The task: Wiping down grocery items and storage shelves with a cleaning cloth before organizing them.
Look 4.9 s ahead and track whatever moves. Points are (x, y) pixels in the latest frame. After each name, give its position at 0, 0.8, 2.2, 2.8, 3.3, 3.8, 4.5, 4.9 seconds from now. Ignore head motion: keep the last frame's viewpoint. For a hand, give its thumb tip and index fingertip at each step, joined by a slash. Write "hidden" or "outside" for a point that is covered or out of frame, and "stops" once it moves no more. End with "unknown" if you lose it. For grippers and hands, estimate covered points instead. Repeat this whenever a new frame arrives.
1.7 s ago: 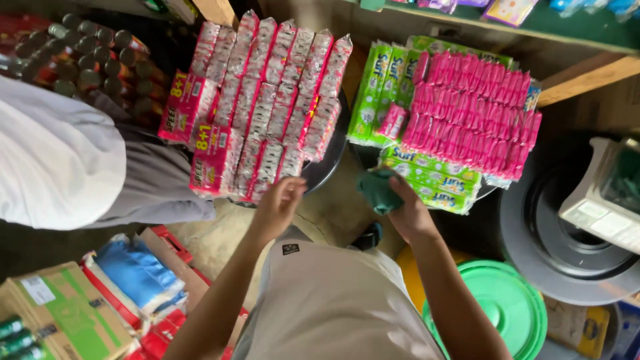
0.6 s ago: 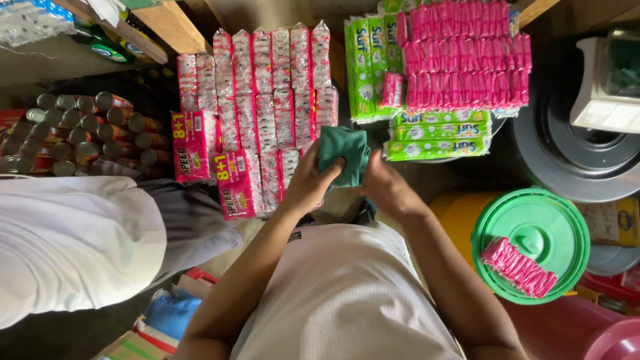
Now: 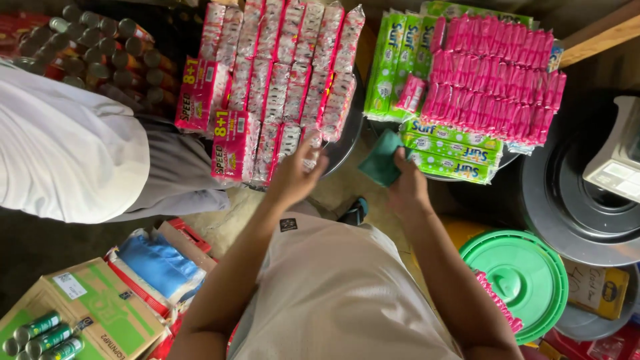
green cleaning cloth: (381, 160) (319, 152) (315, 96) (315, 85) (286, 113) (265, 135) (258, 137) (312, 88)
pink Speed 8+1 detergent bar pack: (233, 145) (222, 139) (295, 119) (293, 117) (295, 126) (298, 121) (294, 120) (291, 117)
left hand: (322, 162)/(313, 132) (242, 155)/(203, 136) (291, 158)/(273, 117) (287, 160)/(270, 116) (275, 161)/(271, 122) (267, 159)/(272, 123) (266, 156)/(272, 122) (267, 151)/(269, 119)
right hand: (400, 150)/(393, 142) (330, 130)/(318, 137) (318, 93)/(321, 84) (316, 89)/(315, 81) (292, 116)/(293, 101) (273, 139)/(272, 121) (263, 144)/(260, 127) (316, 84)/(318, 79)

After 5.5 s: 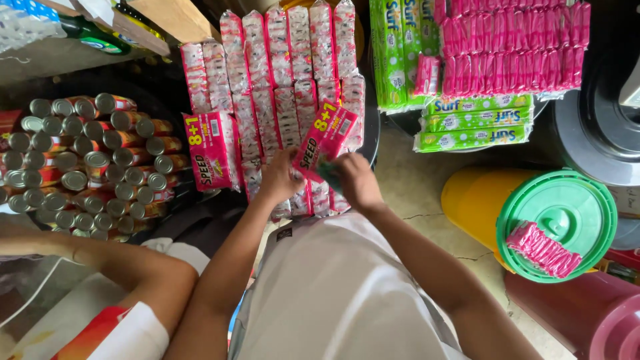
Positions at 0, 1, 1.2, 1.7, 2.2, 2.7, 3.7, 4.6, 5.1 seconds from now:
green cleaning cloth: (329, 174) (391, 160) (384, 156) (360, 137) (317, 178) (337, 116) (347, 105) (309, 188) (308, 188)
pink Speed 8+1 detergent bar pack: (324, 141) (333, 134) (332, 143) (333, 141) (334, 139) (334, 153) (338, 148) (334, 141) (333, 141)
left hand: (303, 180)/(297, 151) (334, 158)/(320, 130) (330, 159)/(327, 143) (333, 162)/(325, 136) (342, 191)/(325, 160) (338, 182)/(321, 150) (340, 180)/(322, 150) (330, 182)/(322, 164) (330, 183)/(324, 166)
right hand: (334, 175)/(333, 165) (396, 149)/(400, 147) (390, 143)/(393, 140) (361, 126)/(361, 119) (315, 179)/(308, 165) (340, 110)/(340, 104) (348, 94)/(350, 91) (316, 188)/(305, 178) (317, 189)/(307, 179)

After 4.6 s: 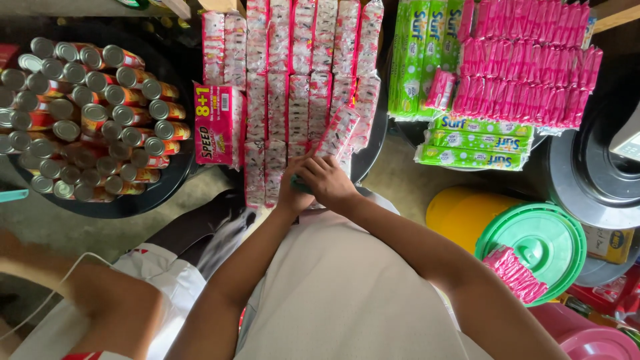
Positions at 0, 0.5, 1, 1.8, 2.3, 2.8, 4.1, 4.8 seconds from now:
right hand: (307, 184)/(297, 172) (308, 185)/(299, 174) (308, 186)/(299, 175) (306, 186)/(297, 174) (306, 185)/(299, 174) (308, 186)/(299, 174) (311, 198)/(299, 175) (311, 189)/(299, 174)

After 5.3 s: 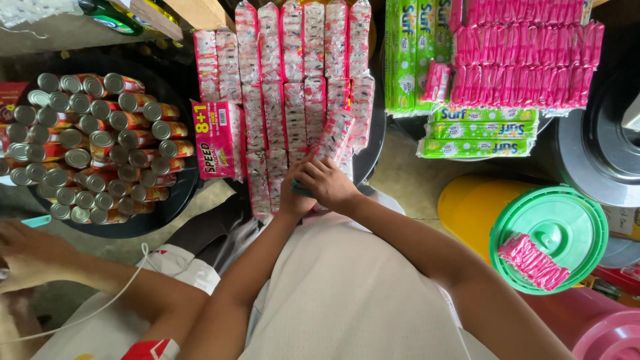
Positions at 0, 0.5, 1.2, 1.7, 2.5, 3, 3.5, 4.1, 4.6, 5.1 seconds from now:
green cleaning cloth: (300, 186) (299, 186) (360, 163) (364, 169) (313, 119) (301, 153) (300, 177) (311, 164) (330, 138) (380, 98)
pink Speed 8+1 detergent bar pack: (331, 142) (330, 141) (323, 144) (324, 141) (316, 153) (315, 146) (313, 141) (320, 135) (340, 124) (332, 118)
left hand: (323, 179)/(316, 156) (321, 176)/(316, 152) (308, 142)/(306, 122) (309, 141)/(319, 134) (295, 145)/(310, 147) (293, 146)/(308, 146) (287, 142)/(307, 149) (298, 142)/(311, 137) (312, 132)/(327, 126) (313, 114)/(345, 106)
right hand: (312, 188)/(300, 176) (313, 189)/(299, 175) (365, 153)/(367, 148) (368, 159)/(369, 157) (313, 119)/(311, 109) (304, 156)/(297, 139) (309, 173)/(302, 152) (317, 154)/(317, 142) (341, 135)/(337, 123) (390, 87)/(394, 82)

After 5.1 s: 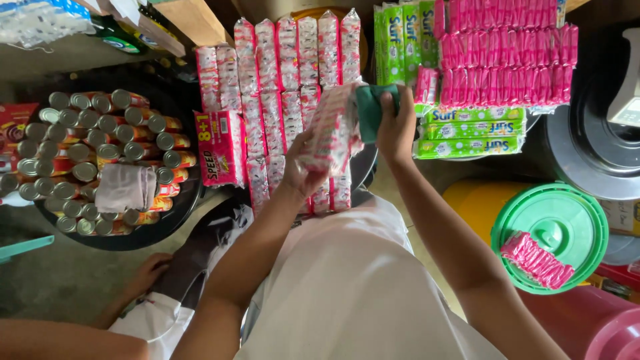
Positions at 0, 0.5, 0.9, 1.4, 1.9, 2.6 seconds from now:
green cleaning cloth: (373, 110) (337, 141) (335, 144) (470, 121) (403, 115) (409, 209)
pink Speed 8+1 detergent bar pack: (329, 131) (332, 116) (332, 116) (336, 127) (351, 146) (348, 136)
left hand: (311, 127)/(341, 119) (321, 120)/(335, 118) (320, 116)/(340, 113) (328, 170)/(326, 115) (342, 181)/(339, 124) (350, 158)/(384, 145)
right hand: (382, 100)/(386, 95) (347, 135)/(345, 122) (352, 136)/(348, 124) (494, 103)/(489, 106) (394, 109)/(399, 97) (446, 156)/(400, 133)

